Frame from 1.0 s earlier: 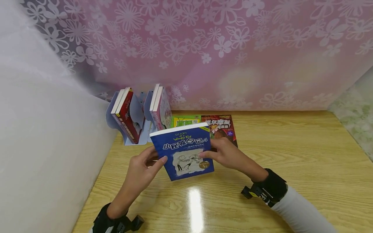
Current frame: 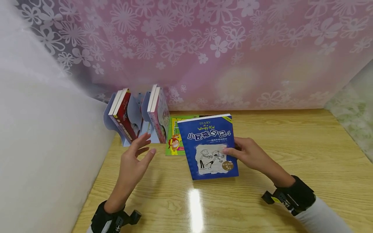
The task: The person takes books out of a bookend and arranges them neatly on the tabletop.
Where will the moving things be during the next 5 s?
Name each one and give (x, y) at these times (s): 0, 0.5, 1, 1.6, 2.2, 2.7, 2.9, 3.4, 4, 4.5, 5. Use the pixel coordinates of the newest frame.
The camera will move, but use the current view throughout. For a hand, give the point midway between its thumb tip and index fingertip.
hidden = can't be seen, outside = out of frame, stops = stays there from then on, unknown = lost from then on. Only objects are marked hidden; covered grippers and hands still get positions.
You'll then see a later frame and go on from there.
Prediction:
blue Diary of a Wimpy Kid book: (209, 148) (226, 147) (241, 142) (252, 139) (263, 135) (263, 133) (262, 133) (259, 133) (254, 132) stops
left hand: (154, 141) (145, 137) (135, 132) (130, 129) (128, 128) (127, 127) (127, 127) (129, 126) (131, 126) stops
right hand: (224, 147) (239, 145) (255, 141) (266, 137) (275, 133) (275, 132) (274, 131) (269, 131) (264, 130) (265, 129) (266, 133)

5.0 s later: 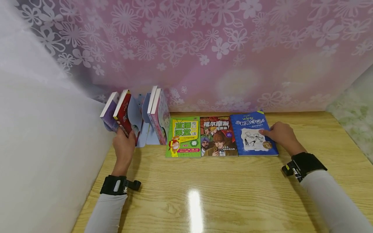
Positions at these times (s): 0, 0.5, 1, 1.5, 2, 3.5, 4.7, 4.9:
red Diary of a Wimpy Kid book: (125, 116) (124, 117) (124, 117) (124, 118) (124, 119) (125, 128) (122, 138) (125, 140)
left hand: (132, 129) (132, 129) (131, 129) (131, 131) (130, 132) (130, 140) (126, 152) (128, 155)
right hand: (267, 136) (269, 136) (269, 137) (267, 137) (263, 132) (251, 139) (243, 142) (242, 143)

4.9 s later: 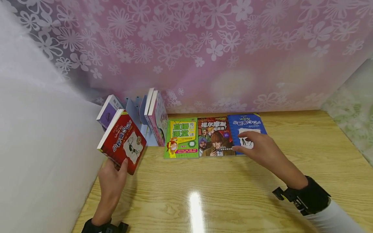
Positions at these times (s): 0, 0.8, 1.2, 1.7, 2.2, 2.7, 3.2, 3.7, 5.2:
red Diary of a Wimpy Kid book: (123, 142) (133, 147) (144, 150) (159, 152) (168, 155) (176, 157) (185, 159) (192, 163) (235, 133)
left hand: (126, 156) (133, 162) (144, 164) (155, 165) (163, 166) (171, 167) (179, 169) (185, 171) (147, 143)
right hand: (238, 142) (232, 144) (230, 145) (223, 149) (217, 149) (213, 150) (209, 150) (209, 160) (252, 132)

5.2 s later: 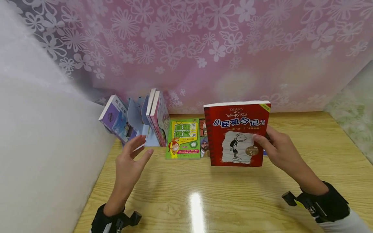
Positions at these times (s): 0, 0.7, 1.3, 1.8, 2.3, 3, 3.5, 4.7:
red Diary of a Wimpy Kid book: (237, 134) (263, 127) (283, 125) (298, 129) (301, 128) (297, 128) (292, 129) (289, 133)
left hand: (149, 143) (130, 134) (120, 132) (120, 132) (119, 131) (122, 131) (126, 133) (127, 133)
right hand: (255, 133) (282, 125) (304, 124) (321, 126) (322, 123) (313, 119) (306, 119) (303, 133)

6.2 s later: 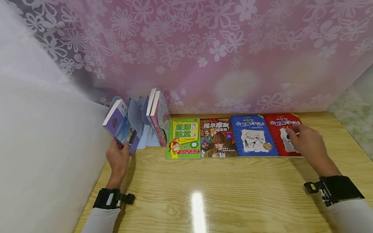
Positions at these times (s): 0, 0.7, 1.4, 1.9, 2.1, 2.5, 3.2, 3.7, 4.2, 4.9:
purple and white book with boat picture: (121, 126) (120, 132) (115, 135) (117, 137) (120, 137) (132, 140) (157, 146) (175, 150) (194, 158) (207, 167)
left hand: (127, 140) (127, 146) (121, 151) (123, 154) (125, 155) (134, 156) (157, 160) (171, 162) (185, 168) (195, 172)
right hand: (290, 130) (269, 136) (259, 140) (252, 141) (248, 142) (244, 143) (233, 149) (227, 153) (223, 157) (223, 163)

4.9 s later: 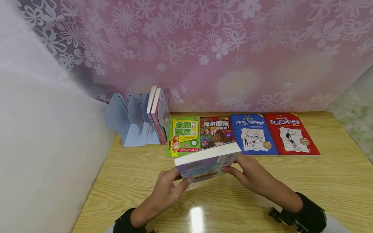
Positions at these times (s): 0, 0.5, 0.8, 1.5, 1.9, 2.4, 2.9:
purple and white book with boat picture: (208, 165) (212, 167) (220, 164) (264, 153) (280, 156) (296, 167) (308, 173)
left hand: (196, 170) (202, 171) (203, 169) (183, 150) (170, 139) (156, 130) (154, 125)
right hand: (224, 162) (232, 166) (242, 164) (284, 158) (301, 157) (317, 165) (328, 169)

